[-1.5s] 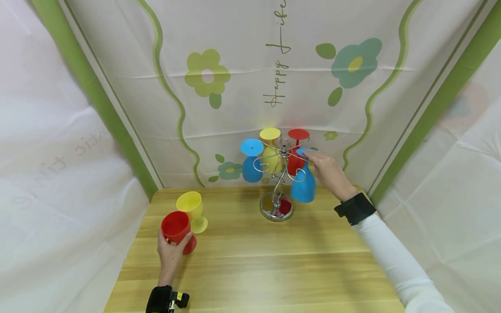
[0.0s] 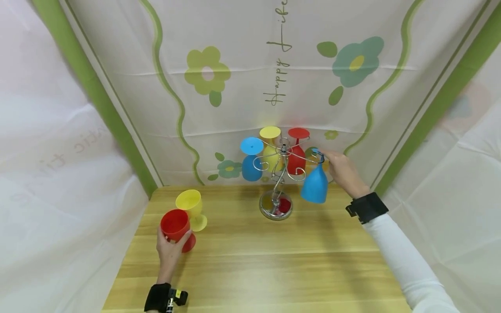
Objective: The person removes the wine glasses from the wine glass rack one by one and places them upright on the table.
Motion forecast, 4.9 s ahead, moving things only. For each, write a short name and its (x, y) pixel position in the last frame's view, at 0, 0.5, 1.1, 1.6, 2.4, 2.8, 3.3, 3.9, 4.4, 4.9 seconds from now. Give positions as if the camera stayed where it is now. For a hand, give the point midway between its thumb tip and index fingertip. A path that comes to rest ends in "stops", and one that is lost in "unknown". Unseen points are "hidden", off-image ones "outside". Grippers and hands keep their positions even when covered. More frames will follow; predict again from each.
blue plastic wine glass: (315, 182) (325, 191) (315, 209) (305, 221) (292, 211) (276, 205) (259, 220) (253, 224) (231, 218) (209, 219)
left hand: (176, 226) (175, 226) (175, 227) (173, 228) (167, 220) (220, 217) (253, 220) (252, 224) (229, 218) (207, 218)
right hand: (327, 155) (342, 166) (341, 192) (326, 212) (309, 216) (294, 217) (276, 228) (272, 232) (277, 231) (287, 232)

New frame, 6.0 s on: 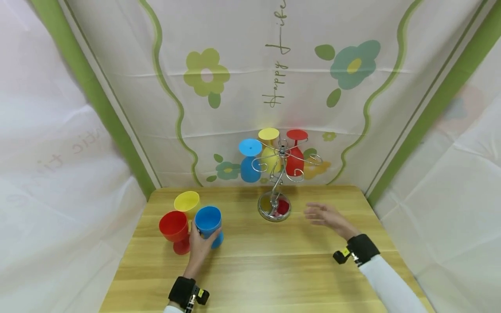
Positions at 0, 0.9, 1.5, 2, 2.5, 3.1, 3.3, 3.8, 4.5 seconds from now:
blue plastic wine glass: (209, 223) (199, 223) (203, 223) (203, 224) (202, 226) (200, 229) (196, 228) (196, 231) (198, 227)
right hand: (311, 209) (292, 137) (280, 143) stops

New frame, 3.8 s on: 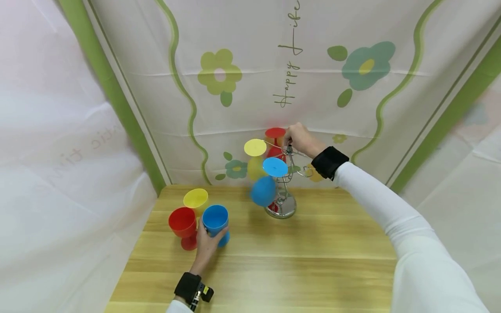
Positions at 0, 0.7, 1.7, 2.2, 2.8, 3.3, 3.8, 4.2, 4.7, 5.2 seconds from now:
blue plastic wine glass: (216, 223) (218, 220) (236, 218) stops
blue plastic wine glass: (266, 186) (266, 186) (266, 186) (266, 186) (266, 186) (298, 184) (294, 186) (291, 184) (300, 178) (310, 187)
chrome wine glass rack: (284, 178) (288, 178) (297, 176) stops
left hand: (215, 221) (214, 222) (213, 238) (207, 235) (254, 183) (295, 174) (289, 175) (277, 170) (285, 160) (296, 173)
right hand: (287, 142) (289, 143) (293, 177) (326, 201) (343, 229) (345, 238) (341, 242) (343, 243) (347, 247) (345, 249)

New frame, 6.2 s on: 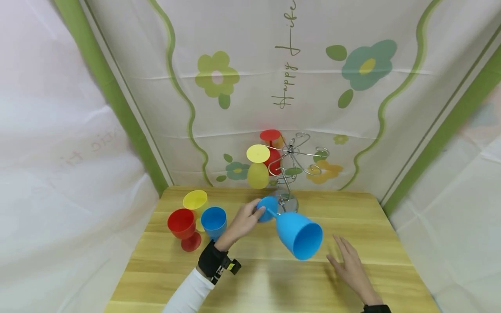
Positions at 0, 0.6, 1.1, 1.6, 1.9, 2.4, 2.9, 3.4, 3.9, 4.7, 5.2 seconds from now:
blue plastic wine glass: (294, 231) (270, 217) (275, 224) (283, 230) (283, 230) (292, 226) (330, 211) (356, 201) (358, 208) stops
left hand: (267, 208) (260, 233) (260, 238) (263, 242) (264, 244) (264, 243) (258, 243) (250, 248) (245, 247) (246, 200) (255, 161)
right hand: (332, 248) (331, 236) (314, 222) (291, 227) (289, 229) (298, 224) (338, 210) (360, 199) (364, 203) (365, 206) (365, 208)

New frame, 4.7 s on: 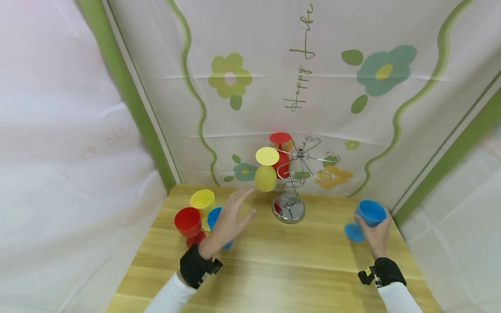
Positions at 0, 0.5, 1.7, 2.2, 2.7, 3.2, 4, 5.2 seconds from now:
yellow plastic wine glass: (265, 173) (265, 173) (263, 178) (262, 176) (264, 171) (271, 174) (269, 183) (277, 206)
left hand: (254, 202) (265, 163) (268, 160) (265, 156) (267, 151) (275, 153) (273, 163) (262, 176)

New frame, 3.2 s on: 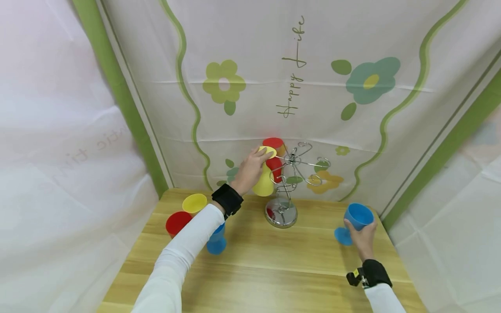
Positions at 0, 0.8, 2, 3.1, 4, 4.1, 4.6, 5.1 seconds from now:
yellow plastic wine glass: (264, 177) (262, 186) (269, 209) (291, 224) (277, 227) (277, 227) (280, 226) (287, 232)
left hand: (268, 158) (266, 167) (255, 180) (261, 219) (254, 237) (254, 237) (259, 238) (264, 246)
right hand: (364, 220) (364, 220) (366, 222) (365, 221) (370, 247) (364, 246) (311, 222) (295, 231)

